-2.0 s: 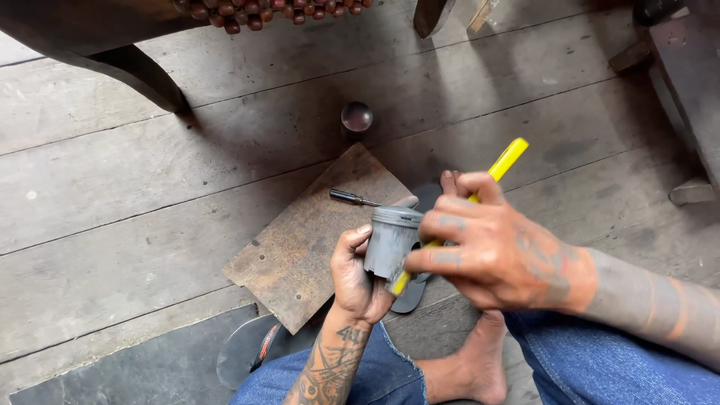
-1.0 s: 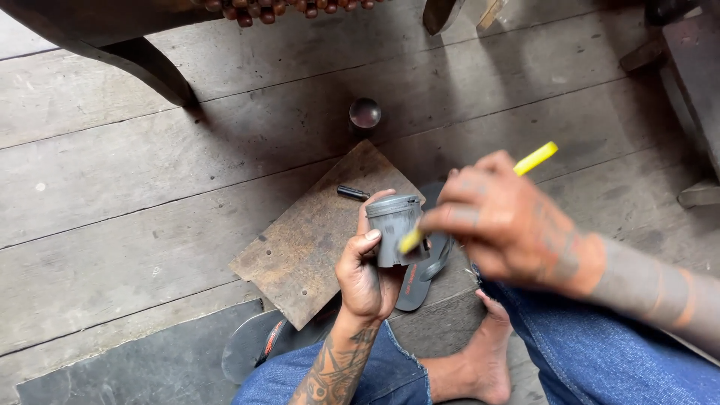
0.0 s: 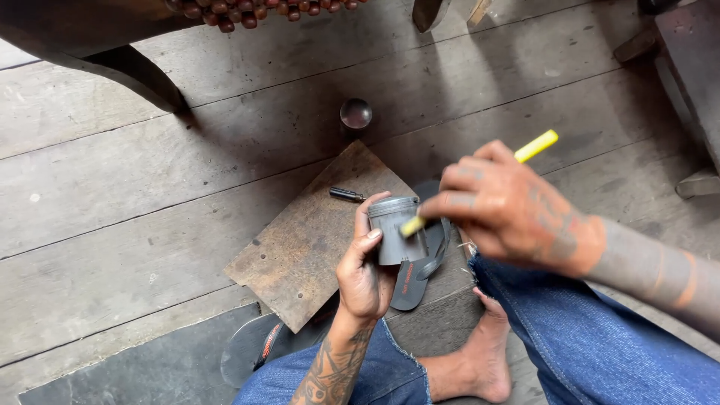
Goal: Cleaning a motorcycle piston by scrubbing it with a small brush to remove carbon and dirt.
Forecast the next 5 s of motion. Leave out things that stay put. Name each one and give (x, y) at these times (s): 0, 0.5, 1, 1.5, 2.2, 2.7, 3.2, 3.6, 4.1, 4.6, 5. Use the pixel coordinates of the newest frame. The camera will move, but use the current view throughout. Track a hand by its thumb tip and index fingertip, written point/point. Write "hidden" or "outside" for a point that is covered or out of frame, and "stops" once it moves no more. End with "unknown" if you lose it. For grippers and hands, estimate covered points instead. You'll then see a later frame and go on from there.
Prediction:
gray metal piston: (397, 231) (403, 231) (400, 232) (403, 231) (399, 232) (396, 235) (394, 237) (386, 243) (386, 246) (378, 249) (381, 253)
yellow-handled wire brush: (479, 183) (482, 179) (479, 185) (481, 181) (482, 185) (475, 196) (463, 253) (489, 234) (483, 221) (484, 218) (487, 215)
left hand: (376, 239)/(386, 192) (387, 239)/(393, 192) (383, 241)/(390, 191) (386, 247)/(391, 192) (379, 246)/(387, 192) (377, 247)/(386, 194) (369, 245)/(385, 195) (358, 258)/(372, 193) (379, 278)/(374, 196) (381, 268)/(367, 203) (382, 274)/(374, 205)
right hand: (456, 222)/(425, 214) (450, 213)/(425, 209) (453, 222)/(424, 216) (455, 211)/(424, 211) (460, 216)/(427, 216) (457, 233)/(419, 229) (453, 301)/(432, 304) (479, 289)/(473, 278) (471, 281)/(466, 263) (462, 268)/(463, 261) (468, 263)/(462, 257)

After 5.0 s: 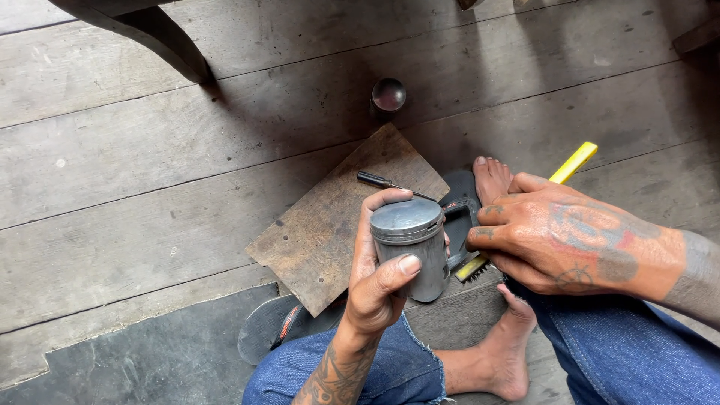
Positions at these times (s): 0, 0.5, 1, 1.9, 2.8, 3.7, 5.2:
gray metal piston: (411, 244) (411, 257) (411, 250) (420, 244) (413, 247) (383, 244) (426, 268)
yellow-handled wire brush: (526, 211) (549, 186) (535, 209) (537, 204) (544, 212) (553, 203) (576, 145)
left hand: (410, 268)/(405, 193) (398, 274)/(415, 197) (395, 257)/(418, 190) (408, 248)/(431, 196) (401, 251)/(422, 198) (372, 253)/(389, 192) (409, 271)/(433, 192)
right hand: (499, 261)/(494, 254) (510, 236)/(493, 223) (514, 239)/(463, 188) (499, 245)/(432, 210) (507, 255)/(443, 210) (503, 234)/(451, 203) (509, 222)/(491, 203)

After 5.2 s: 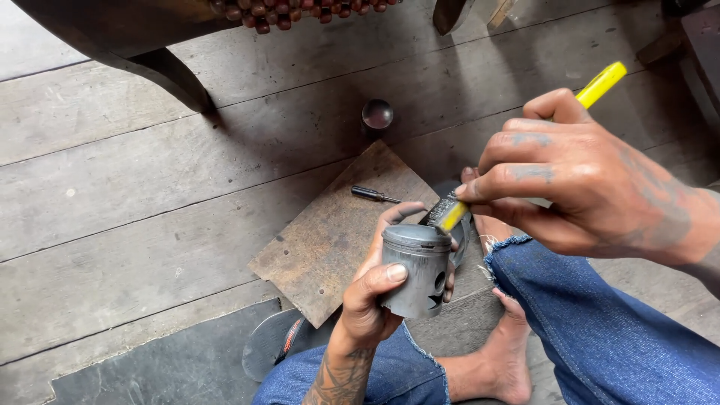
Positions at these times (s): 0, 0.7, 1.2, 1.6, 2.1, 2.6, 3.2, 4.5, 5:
yellow-handled wire brush: (531, 147) (524, 165) (552, 152) (553, 159) (527, 175) (513, 188) (504, 199) (512, 185) (509, 190)
left hand: (399, 272)/(418, 200) (404, 272)/(422, 203) (411, 284)/(433, 228) (407, 281)/(431, 223) (402, 271)/(420, 217) stops
right hand: (482, 219)/(465, 204) (472, 226)/(459, 220) (502, 222)/(477, 206) (505, 225)/(484, 216) (482, 225)/(459, 223) (481, 244)/(452, 245) (484, 248)/(451, 253) (467, 241)/(452, 232) (479, 237)/(449, 240)

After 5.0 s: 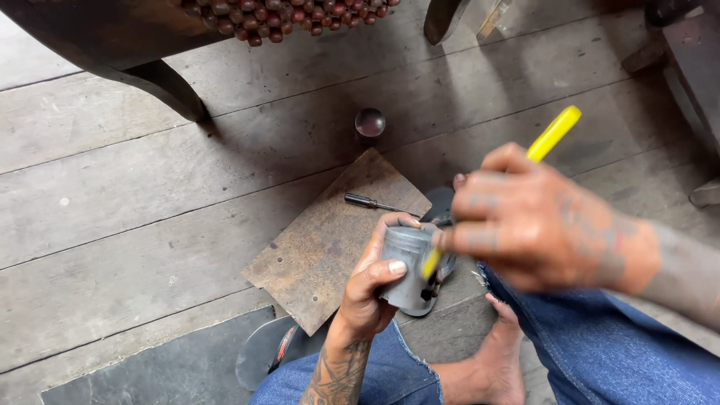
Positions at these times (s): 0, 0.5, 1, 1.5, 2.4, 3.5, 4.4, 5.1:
yellow-handled wire brush: (499, 192) (502, 198) (493, 209) (488, 214) (501, 189) (492, 199) (490, 216) (542, 122)
left hand: (395, 271)/(415, 222) (395, 275)/(415, 225) (396, 275)/(416, 226) (397, 274)/(419, 226) (399, 271)/(418, 225) (394, 274)/(415, 228) (400, 278)/(421, 229) (388, 286)/(419, 233)
right hand: (471, 239)/(442, 242) (476, 255)/(445, 251) (467, 262)/(435, 260) (473, 281)/(438, 266) (471, 234)/(446, 239) (471, 249)/(442, 248) (476, 288)/(436, 268) (493, 158)/(489, 149)

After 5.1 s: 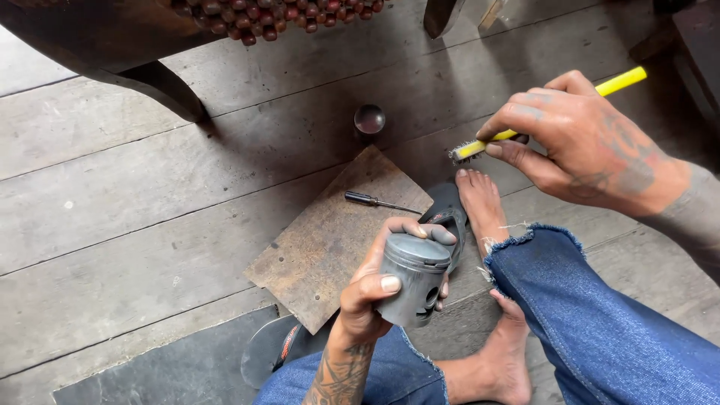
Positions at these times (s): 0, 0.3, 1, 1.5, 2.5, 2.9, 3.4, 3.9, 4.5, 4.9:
gray metal piston: (413, 279) (408, 283) (410, 278) (418, 270) (412, 255) (417, 256) (422, 256) (413, 252) (414, 253) (420, 261)
yellow-handled wire brush: (547, 115) (534, 125) (514, 155) (512, 157) (502, 192) (500, 211) (497, 211) (495, 211) (499, 197) (492, 209)
left hand: (389, 285)/(421, 230) (378, 288)/(417, 234) (388, 286)/(412, 226) (443, 319)/(399, 226) (421, 284)/(388, 213) (421, 291)/(395, 213) (429, 293)/(404, 206) (434, 292)/(388, 197) (435, 292)/(388, 197) (439, 306)/(396, 206)
right hand: (496, 153)/(492, 144) (487, 166)/(481, 151) (486, 184)/(470, 155) (482, 192)/(465, 161) (454, 228)/(470, 217) (447, 252)/(466, 242) (449, 259)/(470, 242) (451, 265)/(468, 241) (446, 246)/(473, 225) (454, 263)/(475, 248)

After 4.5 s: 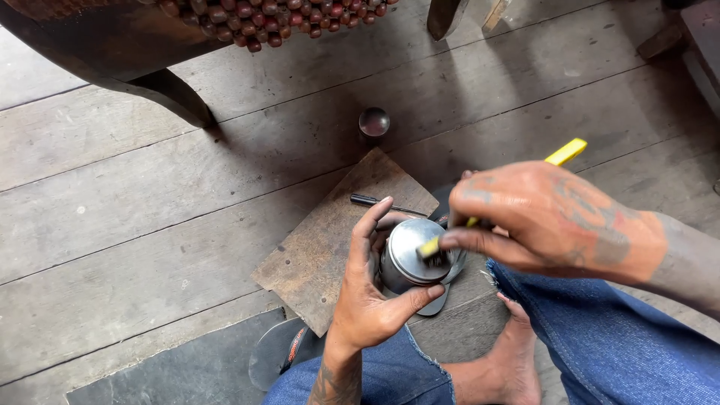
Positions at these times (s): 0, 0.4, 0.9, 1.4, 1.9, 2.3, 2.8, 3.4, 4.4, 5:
gray metal piston: (417, 255) (423, 263) (419, 261) (417, 260) (405, 253) (404, 259) (410, 262) (416, 260) (487, 330) (513, 397)
yellow-handled wire brush: (501, 198) (495, 211) (491, 211) (518, 163) (507, 201) (516, 210) (516, 208) (531, 198) (604, 269) (673, 268)
left hand: (439, 294)/(390, 200) (444, 309)/(399, 209) (440, 308)/(394, 207) (411, 275)/(409, 203) (393, 273)/(392, 202) (405, 289)/(399, 214) (411, 288)/(407, 216) (407, 283)/(419, 218) (456, 354)/(493, 279) outside/(521, 343)
right hand: (449, 248)/(475, 227) (457, 264)/(478, 249) (463, 275)/(481, 260) (475, 186)/(487, 181) (473, 221)/(468, 214) (471, 234)/(470, 230) (481, 247)/(447, 221) (497, 230)/(494, 219) (576, 323)/(576, 311) (601, 323)/(603, 306)

